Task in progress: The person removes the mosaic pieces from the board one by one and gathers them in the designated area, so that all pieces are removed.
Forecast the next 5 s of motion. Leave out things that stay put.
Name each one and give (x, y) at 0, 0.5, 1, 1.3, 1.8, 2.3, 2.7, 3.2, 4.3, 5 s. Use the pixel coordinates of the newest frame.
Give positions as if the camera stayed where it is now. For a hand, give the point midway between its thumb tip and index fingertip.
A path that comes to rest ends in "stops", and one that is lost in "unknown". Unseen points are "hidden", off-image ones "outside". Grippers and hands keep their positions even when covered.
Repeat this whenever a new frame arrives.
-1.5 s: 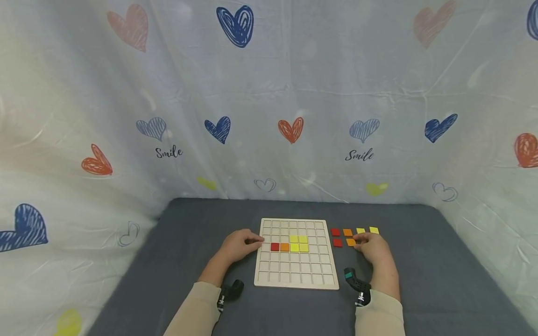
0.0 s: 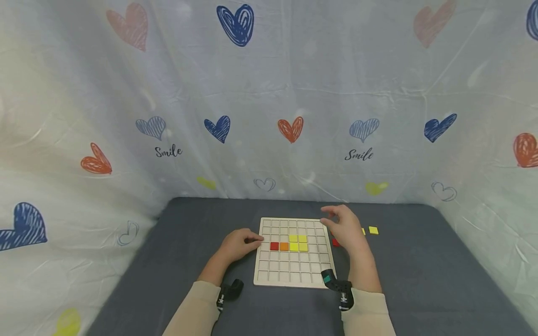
yellow square tile: (293, 238) (293, 238) (293, 238) (293, 238) (292, 237) (293, 232) (304, 220) (327, 213) (363, 234) (363, 240)
right hand: (320, 215) (295, 229) (292, 238) (293, 238) (292, 237) (293, 232) (305, 220) (330, 213) (367, 234) (368, 241)

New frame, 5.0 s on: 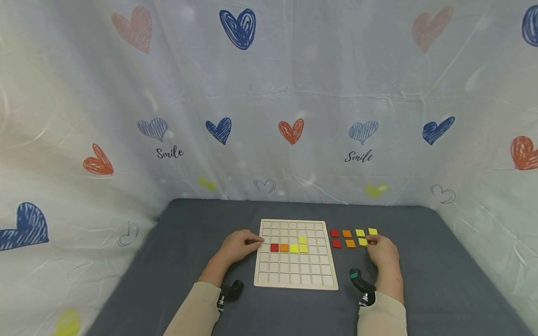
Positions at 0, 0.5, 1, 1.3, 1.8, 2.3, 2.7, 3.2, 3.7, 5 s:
yellow square tile: (303, 240) (303, 240) (303, 240) (303, 240) (303, 240) (303, 240) (302, 240) (302, 239) (301, 233) (343, 225)
right hand: (367, 243) (370, 237) (361, 219) (345, 216) (321, 219) (304, 233) (303, 241) (304, 240) (303, 235) (346, 228)

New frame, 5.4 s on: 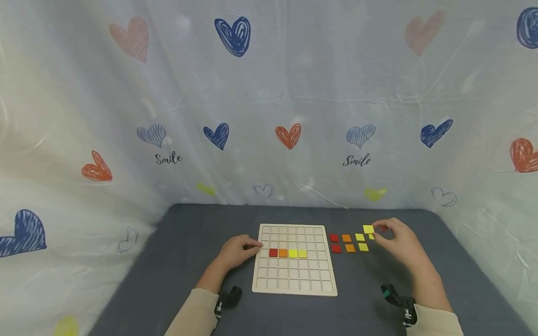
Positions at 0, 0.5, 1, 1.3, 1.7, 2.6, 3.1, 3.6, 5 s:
yellow square tile: (368, 229) (383, 243) (377, 248) stops
red square tile: (273, 252) (273, 252) (273, 252) (273, 252) (273, 252) (273, 252) (273, 252) (273, 252) (288, 245)
right hand: (371, 232) (386, 244) (381, 251) (383, 247) (378, 236) (321, 230) (287, 238) (274, 254) (290, 247)

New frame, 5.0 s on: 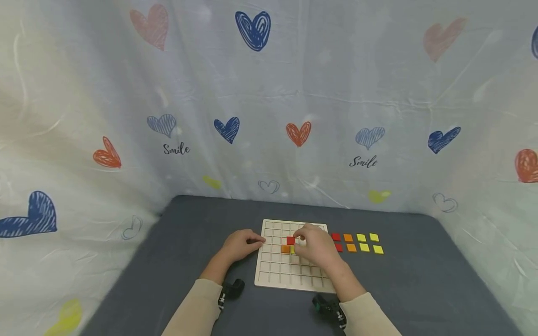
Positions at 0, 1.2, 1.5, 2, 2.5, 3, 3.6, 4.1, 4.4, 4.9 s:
red square tile: (291, 241) (340, 251) (340, 257) stops
right hand: (294, 243) (345, 254) (344, 259) (344, 261) (339, 253) (324, 242) (301, 243) (288, 250) stops

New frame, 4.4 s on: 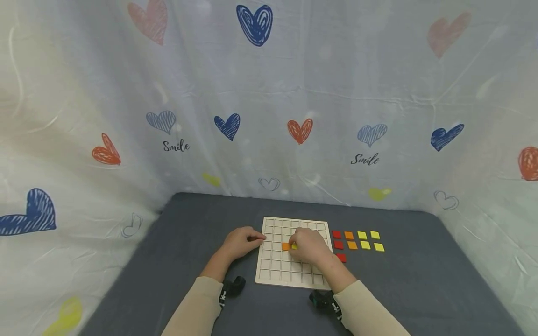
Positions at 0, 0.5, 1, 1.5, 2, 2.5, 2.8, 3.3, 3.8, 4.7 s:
orange square tile: (286, 246) (286, 246) (285, 239) (293, 236) (315, 235) (340, 240) (352, 247) (355, 258) (355, 259) hidden
right hand: (288, 249) (288, 247) (289, 242) (296, 239) (318, 239) (344, 244) (354, 251) (360, 261) (358, 262) (335, 242)

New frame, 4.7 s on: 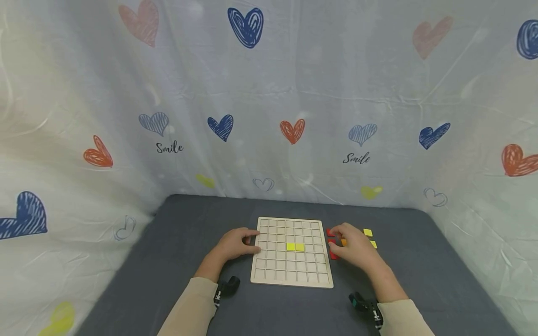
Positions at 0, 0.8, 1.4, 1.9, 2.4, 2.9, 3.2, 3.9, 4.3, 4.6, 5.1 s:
yellow square tile: (291, 246) (291, 246) (290, 246) (290, 244) (298, 237) (322, 232) (341, 232) (363, 251) (362, 255) stops
right hand: (328, 240) (292, 245) (292, 249) (292, 246) (300, 239) (324, 234) (343, 235) (366, 254) (365, 259) (365, 259) (360, 248)

